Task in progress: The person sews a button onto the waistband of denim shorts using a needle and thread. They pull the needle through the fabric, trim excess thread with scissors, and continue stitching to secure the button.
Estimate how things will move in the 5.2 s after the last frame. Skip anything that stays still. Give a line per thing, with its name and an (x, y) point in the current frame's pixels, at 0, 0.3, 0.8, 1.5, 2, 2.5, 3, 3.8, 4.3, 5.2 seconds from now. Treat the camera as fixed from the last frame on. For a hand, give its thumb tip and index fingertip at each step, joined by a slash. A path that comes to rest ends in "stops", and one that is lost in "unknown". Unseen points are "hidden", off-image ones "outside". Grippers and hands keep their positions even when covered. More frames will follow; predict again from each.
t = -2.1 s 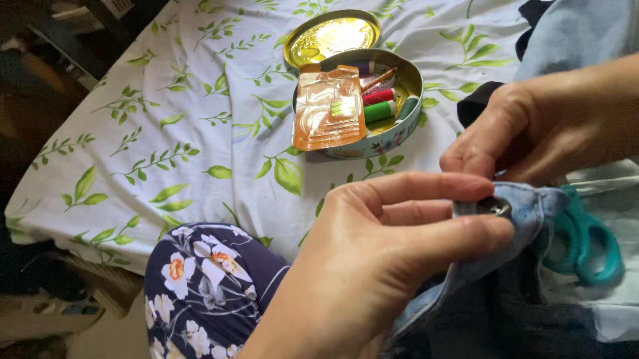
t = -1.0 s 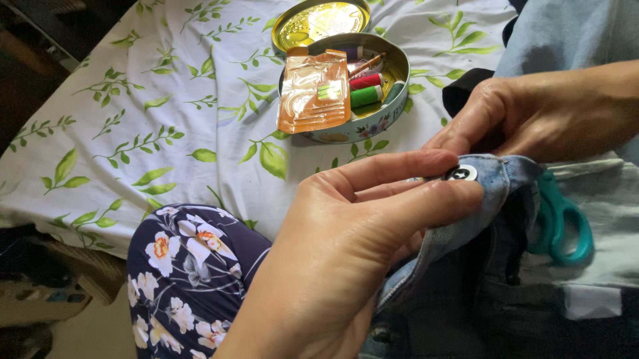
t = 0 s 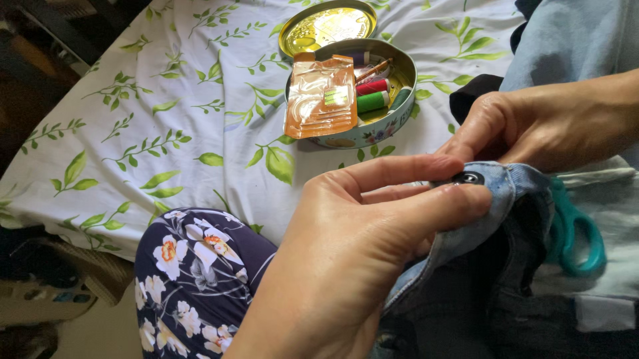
small dark button: (468, 179) (475, 180) (461, 173) (452, 174) (447, 180) (447, 177) (442, 182) (450, 178) (457, 174) hidden
left hand: (474, 200)/(470, 177) (482, 201)/(475, 178) (474, 191)/(464, 174) (464, 194)/(452, 169) (464, 200)/(446, 178) (464, 191)/(446, 174) (460, 196)/(444, 179) (465, 192)/(450, 175) (463, 195)/(449, 181) (425, 190)/(438, 196)
right hand: (483, 198)/(452, 210) (476, 201)/(443, 213) (482, 190)/(463, 206) (472, 198)/(448, 211) (469, 195)/(448, 207) (478, 197)/(452, 208) (473, 207)/(450, 211) (474, 195)/(447, 202) (472, 202)/(442, 211) (462, 193)/(426, 202)

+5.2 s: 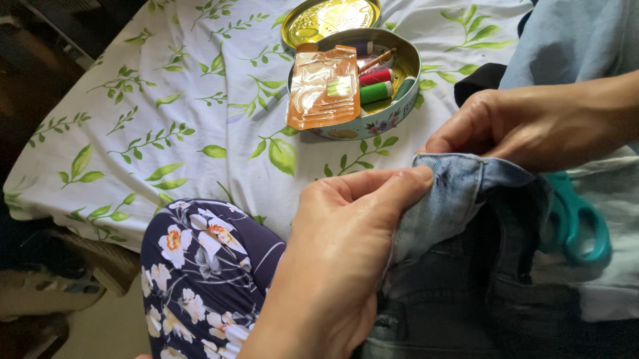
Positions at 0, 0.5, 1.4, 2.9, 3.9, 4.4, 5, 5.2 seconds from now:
light blue denim shorts: (489, 239) (500, 245) (526, 237) (506, 242) (501, 242) stops
left hand: (422, 175)/(436, 181) (466, 225)/(458, 228) (498, 259)/(500, 256) (399, 153)/(409, 159) (388, 153)/(397, 163) (395, 154)/(402, 168) (411, 161)/(408, 153) (415, 162)/(407, 149)
right hand: (462, 181)/(427, 191) (432, 160)/(398, 177) (427, 162)/(399, 173) (437, 159)/(395, 162) (436, 162)/(405, 168) (432, 162)/(399, 172) stops

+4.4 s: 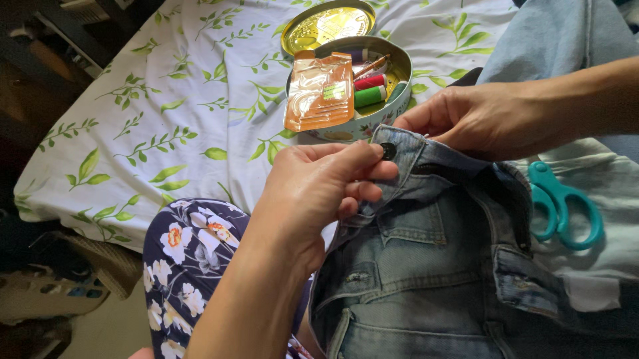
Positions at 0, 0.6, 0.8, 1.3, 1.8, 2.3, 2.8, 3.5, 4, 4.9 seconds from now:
small dark button: (386, 151) (384, 145) (383, 143) (386, 144) (392, 151) (388, 158) hidden hidden hidden (355, 156)
sewing needle with thread: (426, 136) (427, 131) (426, 131) (425, 134) hidden hidden hidden hidden hidden (394, 165)
left hand: (373, 146)/(381, 159) (382, 148)/(382, 143) (386, 149)/(381, 139) (396, 148)/(382, 139) (401, 161)/(384, 146) (393, 168)/(358, 150) (394, 173)/(362, 169) (349, 159)/(342, 145) (368, 155)/(363, 140) (363, 162)/(358, 147)
right hand: (409, 155)/(382, 166) (411, 155)/(383, 165) (411, 155)/(383, 166) (412, 153)/(385, 170) (415, 149)/(387, 151) (409, 143)/(377, 138) (399, 174)/(389, 166) (397, 171)/(396, 181) (371, 168)/(380, 174) (415, 161)/(406, 162)

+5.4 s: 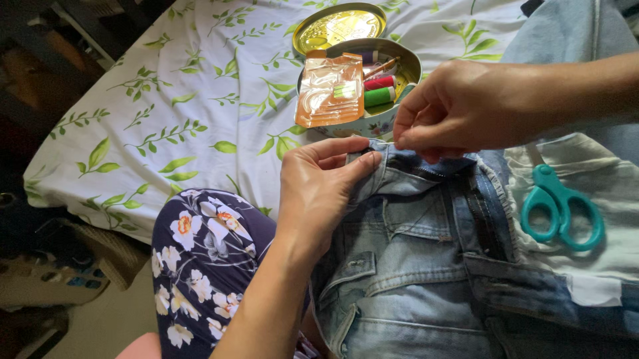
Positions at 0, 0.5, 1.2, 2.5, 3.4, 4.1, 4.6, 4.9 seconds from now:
small dark button: (367, 152) (369, 152) (372, 155) (373, 154) hidden hidden (401, 146) (419, 129)
left hand: (380, 159)/(369, 144) (378, 161)/(370, 145) (372, 164)/(370, 144) (372, 164)/(371, 143) (384, 159)/(377, 151) (377, 157)/(373, 147) (387, 151)/(387, 141) (397, 145)/(399, 136)
right hand: (403, 146)/(410, 155) (392, 157)/(405, 163) (391, 156)/(403, 163) (387, 156)/(404, 166) (388, 163)/(412, 181) (390, 159)/(410, 174) (384, 136)/(386, 161) (406, 127)/(409, 143)

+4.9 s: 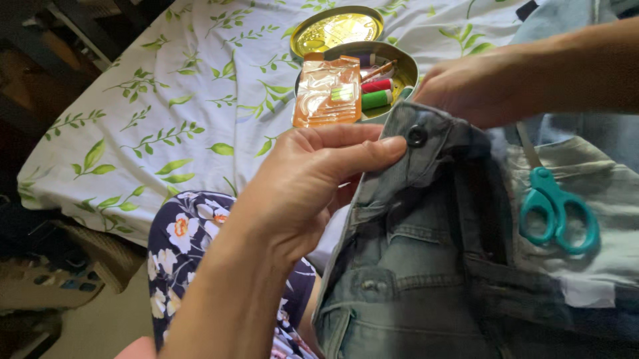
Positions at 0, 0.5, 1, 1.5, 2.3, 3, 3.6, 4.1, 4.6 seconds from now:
small dark button: (416, 136) (411, 135) (417, 133) (399, 137) (391, 129) (390, 133) hidden hidden hidden
left hand: (395, 151)/(397, 142) (385, 131)/(391, 136) (390, 131)/(395, 134) (377, 130)/(379, 142) (384, 138)/(375, 127) (391, 143)/(393, 138) (378, 145)/(380, 138) (373, 146)/(367, 140) (380, 156)/(370, 149)
right hand: (404, 132)/(406, 149) (430, 141)/(410, 163) (423, 106)/(426, 109) (436, 120)/(404, 123) (400, 124)/(391, 139) (398, 136)/(390, 141) (456, 40)/(459, 36) (401, 81)/(401, 100) (400, 121)/(393, 112)

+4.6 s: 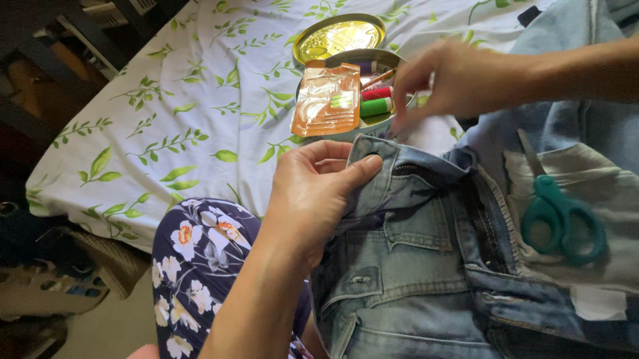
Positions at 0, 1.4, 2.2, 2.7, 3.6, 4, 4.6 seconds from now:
small dark button: hidden (376, 154) (384, 153) (385, 152) (384, 148) stops
left hand: (379, 161)/(370, 154) (378, 161)/(374, 150) (391, 164)/(385, 150) (394, 163)/(386, 148) (391, 160)/(384, 143) (394, 158)/(385, 144) (391, 152)/(388, 143)
right hand: (400, 126)/(392, 117) (406, 157)/(395, 161) (413, 172)/(390, 176) (418, 168)/(391, 172) (416, 168)/(381, 173) (420, 169)/(385, 171) (422, 170)/(388, 173)

